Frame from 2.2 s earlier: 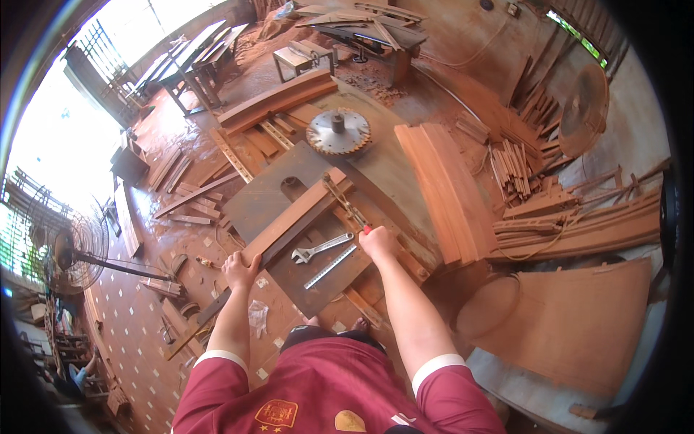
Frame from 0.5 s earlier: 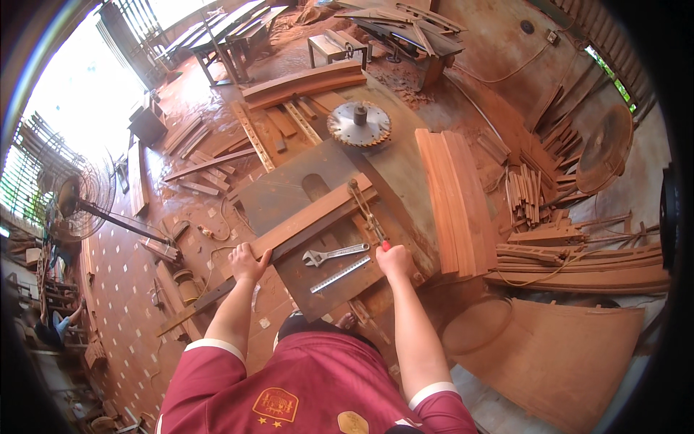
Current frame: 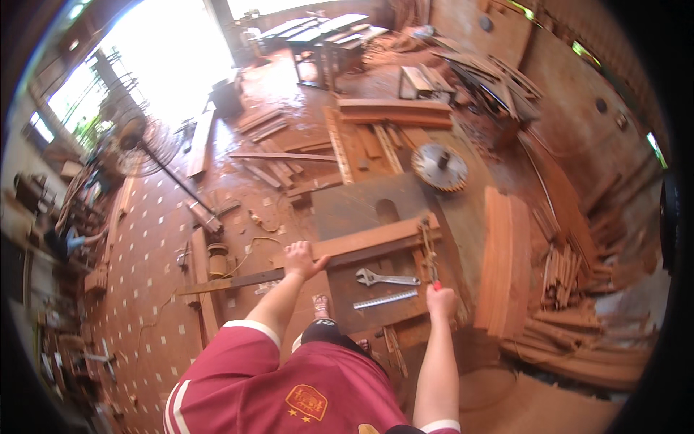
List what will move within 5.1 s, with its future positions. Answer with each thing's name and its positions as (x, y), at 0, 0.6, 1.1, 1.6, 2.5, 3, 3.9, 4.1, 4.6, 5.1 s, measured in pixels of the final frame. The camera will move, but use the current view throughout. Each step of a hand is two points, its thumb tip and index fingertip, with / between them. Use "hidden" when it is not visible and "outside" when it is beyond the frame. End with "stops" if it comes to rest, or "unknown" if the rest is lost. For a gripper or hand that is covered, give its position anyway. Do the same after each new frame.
reddish wooden plank: (367, 240) (358, 241) (368, 239) (365, 240) (354, 250) (355, 245) (360, 247) (361, 243) (364, 240) (358, 228)
dark metal sliding saw table: (372, 247) (372, 247) (372, 247) (372, 247) (372, 247) (372, 247) (372, 247) (372, 247) (373, 240) (369, 230)
red-handled toggle clamp: (429, 256) (433, 255) (430, 253) (429, 252) (433, 263) (433, 256) (433, 259) (433, 255) (428, 251) (427, 238)
left hand: (328, 258)/(307, 249) (331, 257)/(310, 248) (329, 257)/(309, 247) (321, 256)/(303, 245) (279, 274)/(275, 265) (283, 266)/(277, 254) (328, 273)/(316, 255) (329, 269)/(316, 251) (326, 266)/(315, 249) (325, 253)/(312, 237)
right hand: (432, 284)/(436, 296) (435, 283)/(441, 295) (433, 285)/(438, 296) (431, 284)/(436, 296) (442, 273)/(445, 290) (445, 278)/(450, 288) (436, 291)/(443, 302) (436, 287)/(443, 298) (433, 284)/(439, 294) (433, 269)/(437, 281)

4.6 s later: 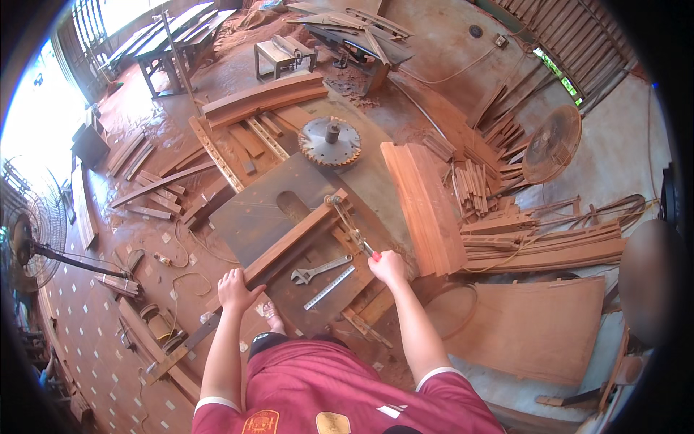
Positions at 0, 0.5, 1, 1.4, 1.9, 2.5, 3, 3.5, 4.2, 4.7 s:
reddish wooden plank: (285, 245) (274, 236) (265, 228) (258, 222) (248, 216) (242, 208) (235, 202) (231, 197) (242, 214) (266, 240)
dark metal sliding saw table: (295, 242) (287, 234) (278, 227) (273, 221) (265, 213) (258, 205) (254, 199) (251, 195) (263, 213) (282, 239)
red-handled toggle clamp: (351, 229) (344, 217) (338, 206) (334, 201) (326, 194) (319, 185) (314, 179) (313, 173) (321, 192) (343, 216)
left hand: (263, 287)/(243, 277) (255, 276)/(235, 266) (248, 266)/(229, 255) (244, 259)/(225, 247) (237, 250)/(218, 239) (230, 240)/(212, 229) (225, 232)/(208, 222) (222, 224)/(205, 214) (233, 246)/(214, 236) (254, 274)/(233, 264)
right hand: (370, 258)/(379, 264) (363, 245)/(371, 252) (356, 235)/(365, 242) (351, 228)/(361, 235) (344, 219)/(352, 226) (336, 211)/(345, 217) (330, 202)/(341, 210) (327, 198)/(339, 203) (339, 217)/(349, 224) (362, 244)/(369, 249)

